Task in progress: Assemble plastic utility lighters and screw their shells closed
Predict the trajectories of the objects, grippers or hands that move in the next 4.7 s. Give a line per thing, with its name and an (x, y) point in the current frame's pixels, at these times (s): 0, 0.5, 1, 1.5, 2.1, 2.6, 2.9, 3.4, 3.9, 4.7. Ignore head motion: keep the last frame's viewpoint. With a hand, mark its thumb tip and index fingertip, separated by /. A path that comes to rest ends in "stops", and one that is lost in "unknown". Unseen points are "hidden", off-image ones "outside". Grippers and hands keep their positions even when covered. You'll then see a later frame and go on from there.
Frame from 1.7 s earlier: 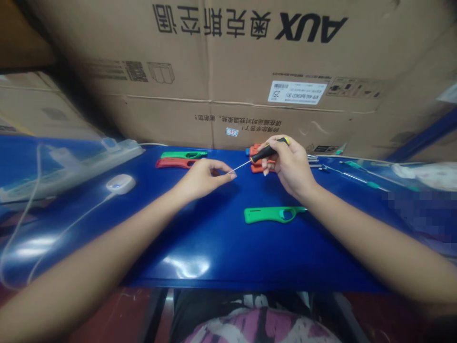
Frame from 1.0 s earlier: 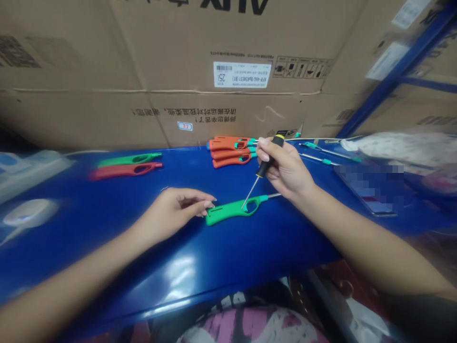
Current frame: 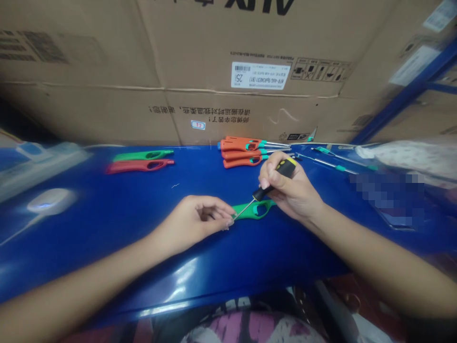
black and yellow screwdriver: (264, 191) (261, 204) (262, 203) (264, 208) (268, 192) (268, 185) (267, 183) (269, 183) (265, 178) (252, 186)
left hand: (236, 223)/(235, 217) (237, 224)/(236, 217) (236, 222)/(236, 217) (236, 222)/(235, 217) (233, 224)/(234, 209) (231, 226)/(235, 207) (230, 225)/(234, 205) (230, 223)/(233, 205) (234, 220)/(234, 209) (228, 230)/(237, 212)
right hand: (267, 172)/(272, 174) (291, 188)/(282, 185) (287, 189)/(285, 189) (290, 192)/(284, 185) (295, 162)/(289, 169) (291, 156)/(288, 164) (291, 157)/(289, 162) (291, 155)/(289, 162) (274, 172)/(272, 145) (250, 198)/(257, 159)

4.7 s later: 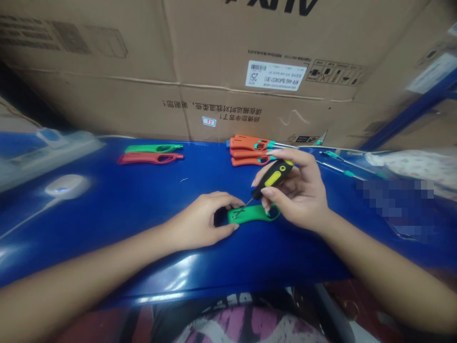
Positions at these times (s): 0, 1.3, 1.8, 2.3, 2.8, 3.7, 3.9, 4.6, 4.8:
black and yellow screwdriver: (267, 183) (266, 185) (267, 185) (264, 187) (264, 177) (285, 175) (278, 170) (281, 173) (282, 175)
green utility lighter: (254, 213) (255, 214) (255, 214) (254, 214) (269, 209) (276, 201) stops
left hand: (236, 226)/(245, 209) (238, 227)/(246, 210) (238, 227)/(247, 210) (238, 227)/(245, 212) (252, 219)/(255, 209) (262, 213)/(268, 200) stops
right hand: (263, 195)/(274, 156) (262, 199)/(274, 160) (262, 199)/(276, 160) (260, 202)/(267, 163) (266, 169)/(252, 146) (275, 176)/(273, 155) (289, 161)/(267, 142) (289, 160)/(273, 140) (276, 174)/(271, 157)

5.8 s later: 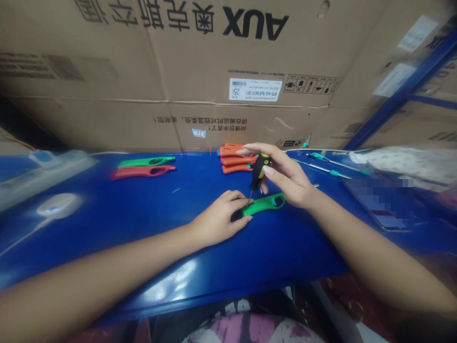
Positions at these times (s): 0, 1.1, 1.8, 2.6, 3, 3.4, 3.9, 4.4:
black and yellow screwdriver: (258, 176) (254, 179) (250, 187) (253, 183) (253, 182) (255, 182) (298, 144) (333, 148)
green utility lighter: (264, 204) (263, 205) (259, 206) (257, 207) (260, 205) (260, 205) (258, 205) (259, 193)
left hand: (252, 217)/(256, 204) (252, 218)/(258, 205) (252, 218)/(255, 206) (253, 218)/(255, 208) (253, 218)/(256, 203) (252, 218)/(256, 204) (238, 216)/(244, 204) (247, 196)/(249, 189)
right hand: (261, 172)/(245, 151) (264, 169)/(242, 158) (252, 185)/(241, 180) (248, 190)/(238, 171) (253, 182)/(239, 164) (255, 180)/(241, 167) (292, 132)/(293, 121) (336, 132)/(333, 134)

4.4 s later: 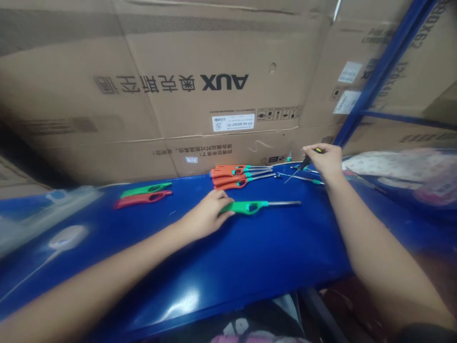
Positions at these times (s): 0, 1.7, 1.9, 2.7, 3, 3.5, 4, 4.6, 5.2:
black and yellow screwdriver: (305, 162) (297, 171) (301, 169) (304, 174) stops
green utility lighter: (245, 208) (229, 176) stops
red lighter shell half: (143, 198) (141, 199) (155, 203) (233, 224) (229, 218) (221, 216) (221, 213) (227, 228) (225, 229)
left hand: (234, 212)/(236, 206) (149, 207)/(149, 199) unknown
right hand: (305, 148)/(303, 150) (297, 167)/(302, 172) (302, 169)/(304, 171) (256, 182)/(257, 184) (240, 206)/(239, 210) (238, 229)/(231, 215) (241, 215)/(239, 210) (243, 220)/(238, 224) (242, 221)/(241, 217)

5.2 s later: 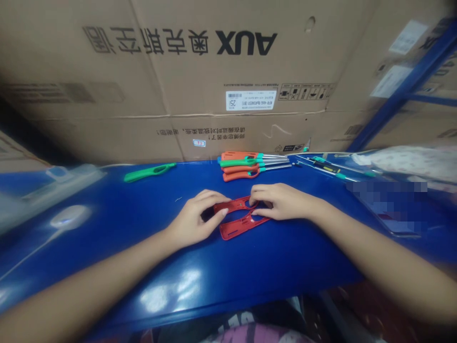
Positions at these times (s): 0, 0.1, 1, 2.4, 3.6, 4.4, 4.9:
metal lighter nozzle with green collar and wires: (341, 176) (341, 176) (341, 176) (341, 176) (326, 159) (282, 183) (277, 202)
left hand: (226, 212)/(232, 204) (227, 217)/(234, 209) (232, 227)/(237, 209) (230, 227)/(236, 213) (229, 227)/(239, 218) (225, 210)/(236, 196) (226, 213)/(234, 198)
right hand: (255, 214)/(253, 209) (255, 213)/(253, 210) (254, 212)/(254, 211) (285, 165)/(285, 168) (325, 162)/(325, 160) (272, 186)/(273, 185) (262, 206)/(262, 204)

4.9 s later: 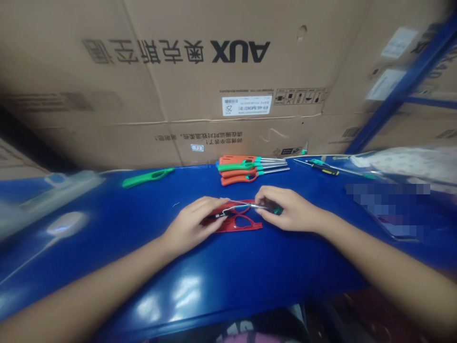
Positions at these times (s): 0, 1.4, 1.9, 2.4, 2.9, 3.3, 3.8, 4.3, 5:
metal lighter nozzle with green collar and wires: (273, 208) (278, 217) (279, 216) (276, 217) (267, 220) (269, 216) (261, 215) (253, 217) (246, 225)
left hand: (223, 218)/(231, 204) (225, 223)/(230, 219) stops
right hand: (259, 211)/(259, 209) (267, 224)/(263, 226) (266, 223)/(266, 228) (265, 221)/(268, 225) (268, 222)/(271, 229) (259, 222)/(257, 222) (255, 224)/(259, 224) (251, 227)/(246, 223) (245, 231)/(243, 232)

